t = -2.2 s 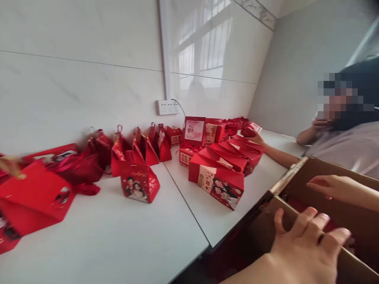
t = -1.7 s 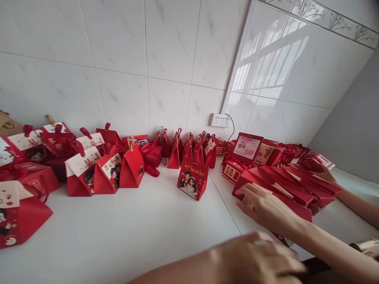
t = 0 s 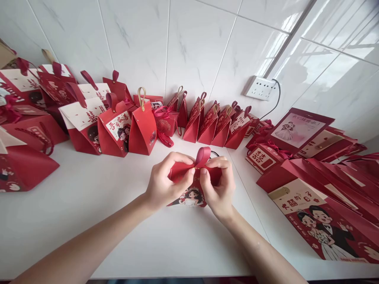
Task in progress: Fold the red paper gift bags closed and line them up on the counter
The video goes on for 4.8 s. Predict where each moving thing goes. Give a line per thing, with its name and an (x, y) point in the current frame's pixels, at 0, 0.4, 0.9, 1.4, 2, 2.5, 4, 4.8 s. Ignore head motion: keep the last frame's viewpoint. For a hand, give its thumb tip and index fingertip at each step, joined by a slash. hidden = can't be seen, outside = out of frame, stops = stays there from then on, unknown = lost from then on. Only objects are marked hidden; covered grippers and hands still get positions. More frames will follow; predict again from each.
small red gift bag with bride and groom picture and ribbon loop: (191, 185) (190, 187) (192, 185) (193, 189) (193, 189) (194, 189) (189, 197) (188, 198)
left hand: (193, 169)/(191, 165) (194, 166)/(190, 166) (195, 169)/(193, 170) (196, 173)/(192, 173) (196, 171)/(192, 173) (196, 171)/(192, 173) (189, 159)/(189, 159) (192, 159)/(188, 161)
right hand: (203, 169)/(206, 171) (203, 167)/(206, 170) (201, 170)/(210, 175) (205, 173)/(210, 176) (206, 171)/(211, 176) (210, 173)/(209, 176) (205, 163)/(201, 163) (208, 164)/(204, 160)

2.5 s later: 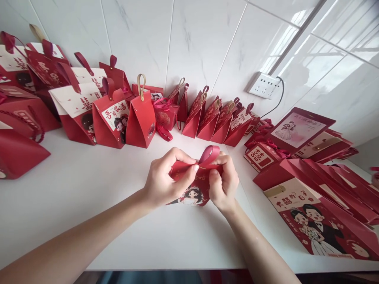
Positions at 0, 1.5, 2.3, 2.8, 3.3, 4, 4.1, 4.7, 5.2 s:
small red gift bag with bride and groom picture and ribbon loop: (192, 185) (187, 192) (187, 193) (187, 191) (188, 191) (188, 191) (188, 192) (189, 192) (188, 195)
left hand: (195, 167)/(192, 168) (189, 154)/(189, 154) (192, 154)/(187, 156) (189, 151)/(185, 153) (190, 153)/(187, 154) (189, 151)/(186, 154) (190, 150)/(184, 152) (186, 152)/(186, 155) (192, 155)/(186, 155)
right hand: (211, 169)/(209, 172) (205, 159)/(201, 158) (208, 160)/(204, 156) (209, 164)/(213, 173) (221, 169)/(224, 182) (223, 167)/(227, 181) (215, 159)/(221, 159) (206, 161)/(208, 156) (206, 161)/(209, 160)

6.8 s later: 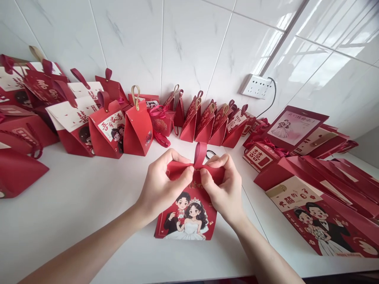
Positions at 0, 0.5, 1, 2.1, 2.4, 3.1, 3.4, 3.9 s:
left hand: (192, 168)/(186, 170) (184, 165)/(185, 164) (183, 159)/(185, 158) (191, 162)/(184, 163) stops
right hand: (202, 169)/(213, 172) (211, 169)/(210, 167) (205, 168)/(206, 161) (203, 162)/(210, 168) (204, 164)/(210, 167) (203, 161)/(210, 167) (203, 162)/(210, 167) (208, 162)/(208, 165)

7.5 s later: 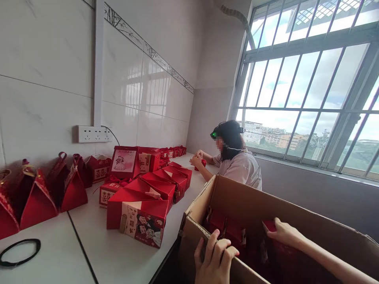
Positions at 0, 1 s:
small red gift bag with bride and groom picture and ribbon loop: (277, 243) (262, 224)
right hand: (270, 227)/(274, 224) (273, 257)/(286, 234)

